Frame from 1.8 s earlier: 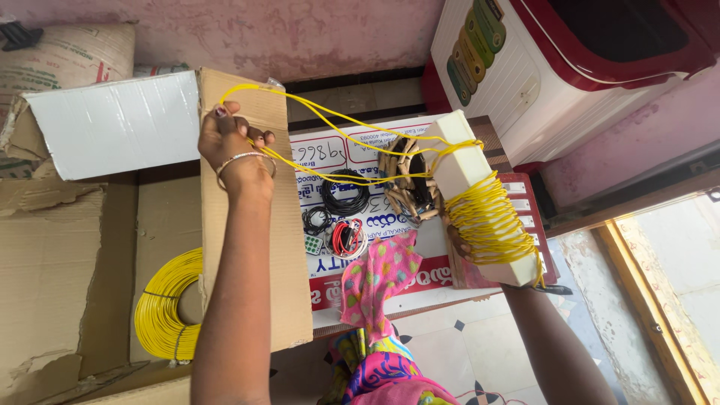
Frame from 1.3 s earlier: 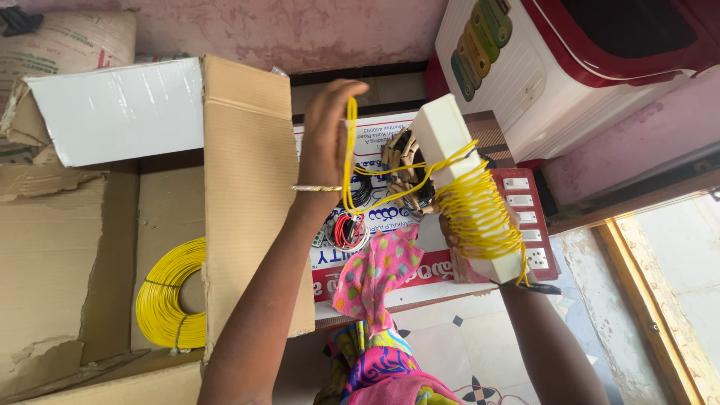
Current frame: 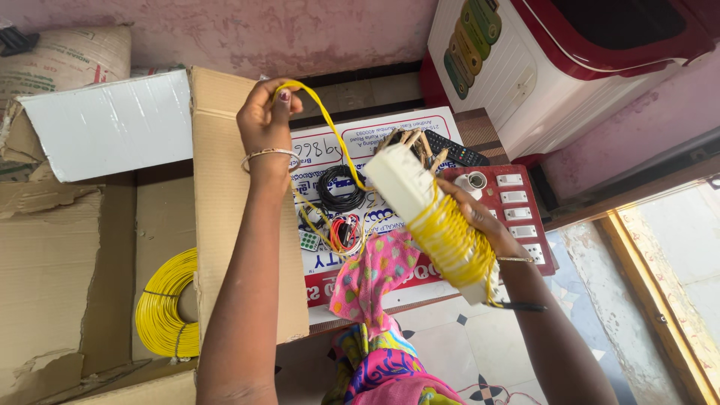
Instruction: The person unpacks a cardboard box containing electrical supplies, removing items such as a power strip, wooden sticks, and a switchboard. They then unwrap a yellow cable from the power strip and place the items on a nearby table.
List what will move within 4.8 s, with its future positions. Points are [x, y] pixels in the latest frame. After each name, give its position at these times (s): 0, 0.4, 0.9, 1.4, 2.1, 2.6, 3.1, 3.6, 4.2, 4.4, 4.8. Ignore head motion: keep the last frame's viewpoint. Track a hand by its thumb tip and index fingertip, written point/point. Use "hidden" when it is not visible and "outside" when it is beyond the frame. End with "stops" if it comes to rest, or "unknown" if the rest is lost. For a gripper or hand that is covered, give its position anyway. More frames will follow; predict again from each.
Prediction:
white power strip: [434, 223] [437, 188] [393, 183] [361, 176] [346, 175] [300, 137] [292, 145] [326, 164] [325, 160] [309, 156] [294, 146]
yellow power strip cable: [448, 234] [444, 208] [404, 206] [379, 198] [369, 196] [341, 146] [319, 149] [346, 175] [355, 190] [347, 184] [328, 150]
left hand: [294, 93]/[299, 90] [345, 140]/[355, 127] [387, 163]/[373, 152] [363, 160]/[347, 152] [351, 164]/[330, 158] [289, 133]/[270, 128] [249, 135]/[261, 124] [287, 145]/[301, 137] [324, 155]/[306, 149] [316, 156]/[282, 148] [276, 144]/[268, 148]
right hand: [465, 202]/[436, 181] [475, 176]/[450, 164] [407, 189]/[409, 158] [392, 165]/[379, 157] [449, 125]/[423, 126] [453, 149]/[435, 148] [452, 154]/[432, 152] [389, 188]/[382, 174] [397, 142]/[391, 148] [401, 149]/[394, 154] [372, 247]/[360, 244]

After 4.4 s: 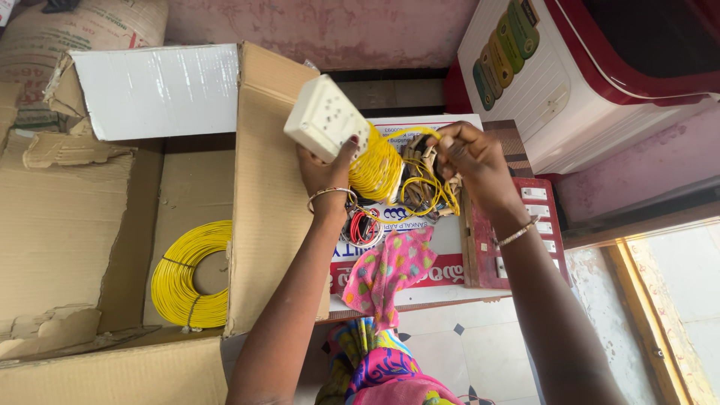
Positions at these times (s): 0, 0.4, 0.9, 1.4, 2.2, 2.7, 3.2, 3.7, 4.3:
white power strip: [347, 138] [333, 128] [363, 154] [385, 176] [351, 146] [363, 125] [355, 112] [343, 127] [357, 146]
yellow power strip cable: [382, 171] [366, 135] [376, 164] [393, 204] [364, 156] [397, 170] [396, 145] [386, 148] [385, 177]
left hand: [355, 139]/[320, 128] [317, 123]/[305, 126] [322, 124]/[332, 115] [371, 140]/[373, 128] [304, 117]/[316, 108] [364, 127]/[338, 107] [365, 119]/[325, 108] [329, 124]/[299, 112] [322, 126]/[317, 113]
right hand: [443, 141]/[434, 146] [399, 236]/[387, 232] [431, 166]/[432, 143] [407, 178]/[391, 145] [447, 170]/[437, 154] [442, 159]/[434, 129] [407, 182]/[407, 167] [414, 188]/[419, 176] [442, 165]/[416, 162]

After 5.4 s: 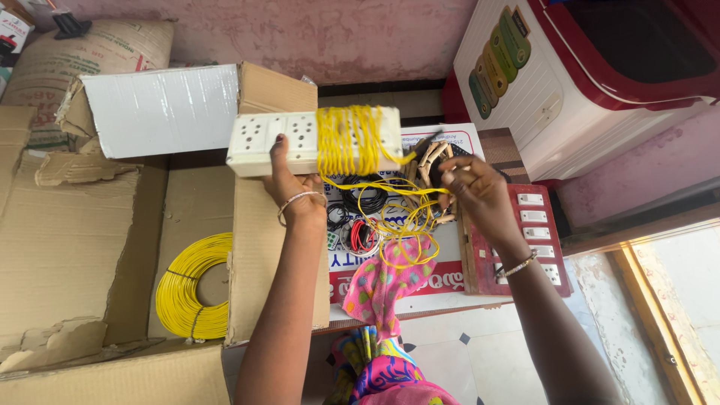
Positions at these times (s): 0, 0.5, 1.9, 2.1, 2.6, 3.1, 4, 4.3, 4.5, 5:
white power strip: [315, 142] [339, 140] [381, 169] [381, 173] [354, 149] [350, 151] [345, 161] [359, 159] [347, 154] [339, 133]
yellow power strip cable: [353, 150] [382, 152] [392, 182] [390, 188] [393, 170] [383, 168] [374, 189] [387, 204] [376, 204] [384, 177]
left hand: [282, 139]/[284, 138] [313, 132]/[301, 130] [331, 137]/[348, 129] [339, 136]/[357, 130] [345, 140]/[334, 137] [308, 137]/[316, 133] [306, 136]/[309, 125] [339, 135]/[328, 127] [340, 135]/[326, 125] [342, 130]/[309, 124]
right hand: [443, 178]/[439, 169] [423, 174]/[436, 160] [408, 183]/[413, 156] [404, 187]/[402, 164] [454, 167]/[452, 157] [462, 193]/[458, 186] [465, 157]/[459, 172] [438, 182]/[437, 180] [449, 183]/[442, 165] [454, 174]/[455, 168]

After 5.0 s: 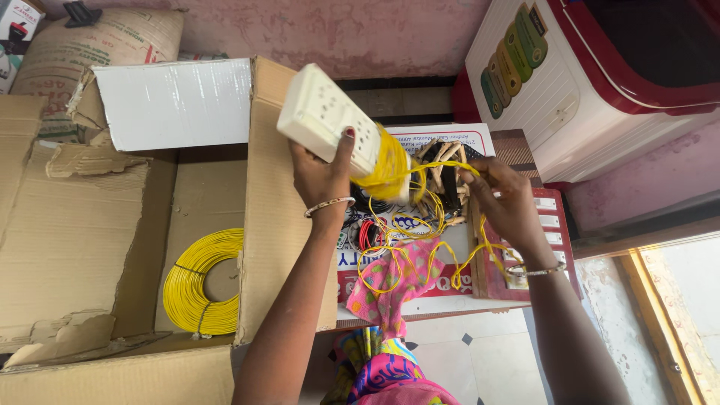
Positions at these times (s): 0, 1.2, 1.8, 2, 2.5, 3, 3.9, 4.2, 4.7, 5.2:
white power strip: [347, 135] [370, 155] [336, 137] [335, 156] [362, 157] [372, 155] [358, 156] [362, 163] [333, 131] [360, 159]
yellow power strip cable: [391, 180] [397, 209] [381, 151] [375, 175] [390, 213] [393, 213] [387, 205] [384, 217] [384, 165] [388, 215]
left hand: [349, 132]/[316, 125] [356, 143]/[340, 124] [293, 135]/[301, 131] [289, 139]/[289, 127] [348, 141]/[332, 120] [368, 144]/[357, 128] [325, 131]/[327, 125] [337, 135]/[337, 128] [292, 133]/[290, 124] [323, 135]/[330, 122]
right hand: [463, 178]/[463, 171] [436, 187]/[427, 159] [431, 203]/[425, 196] [493, 152]/[485, 154] [429, 194]/[419, 150] [429, 186]/[419, 176] [438, 184]/[430, 141] [415, 195]/[408, 170] [396, 243]/[394, 236] [424, 198]/[404, 161]

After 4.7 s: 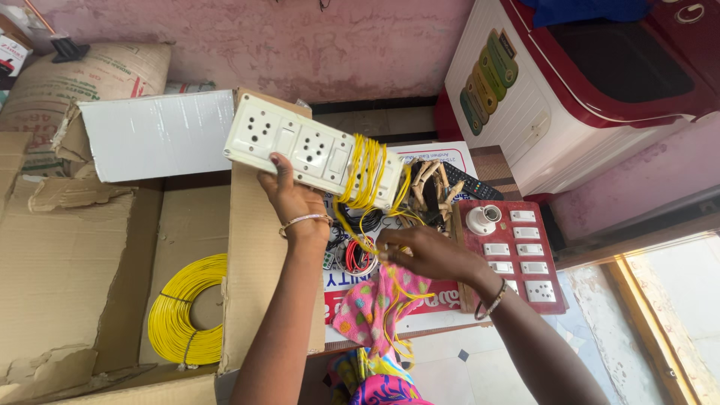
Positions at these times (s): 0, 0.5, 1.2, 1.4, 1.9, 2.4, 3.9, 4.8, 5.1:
white power strip: [316, 153] [344, 179] [320, 162] [315, 160] [311, 161] [298, 153] [331, 159] [362, 172] [343, 152]
yellow power strip cable: [367, 183] [372, 232] [374, 197] [371, 189] [366, 186] [356, 173] [382, 222] [391, 246] [390, 229]
left hand: [277, 157]/[276, 148] [306, 158]/[314, 145] [276, 167]/[277, 156] [265, 168]/[273, 155] [251, 170]/[270, 147] [237, 166]/[261, 138] [290, 151]/[290, 133] [331, 152]/[336, 128] [335, 154]/[308, 124]
right hand: [382, 259]/[380, 251] [407, 214]/[385, 179] [406, 248]/[408, 207] [418, 244]/[406, 232] [410, 231]/[404, 212] [440, 250]/[417, 232] [451, 195]/[444, 178] [410, 230]/[393, 195] [430, 219]/[421, 209]

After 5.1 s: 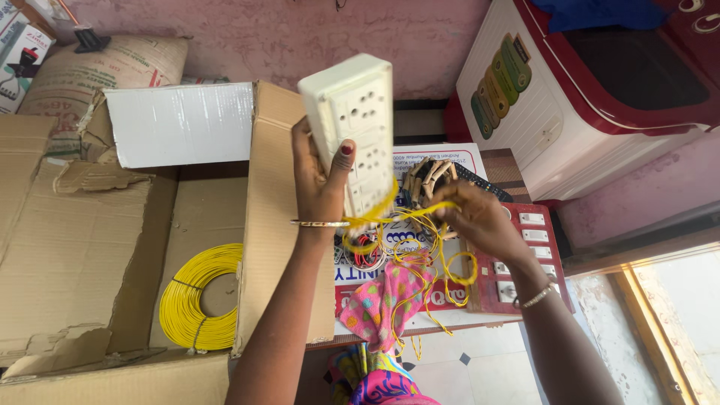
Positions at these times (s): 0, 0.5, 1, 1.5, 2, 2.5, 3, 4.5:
white power strip: [353, 144] [334, 151] [339, 142] [314, 121] [333, 143] [306, 122] [304, 146] [202, 128]
yellow power strip cable: [396, 223] [396, 221] [388, 227] [390, 214] [400, 227] [407, 218] [416, 234] [423, 211]
left hand: [346, 145]/[321, 116] [289, 138]/[291, 121] [307, 138]/[294, 115] [291, 141]/[254, 117] [297, 139]/[283, 114] [265, 142]/[244, 127] [240, 150]/[249, 129] [132, 151]/[161, 110]
right hand: [435, 215]/[427, 205] [459, 184]/[458, 172] [412, 233]/[410, 190] [405, 246]/[406, 226] [459, 186]/[464, 149] [438, 199]/[432, 173] [463, 217]/[453, 210] [501, 213]/[503, 198]

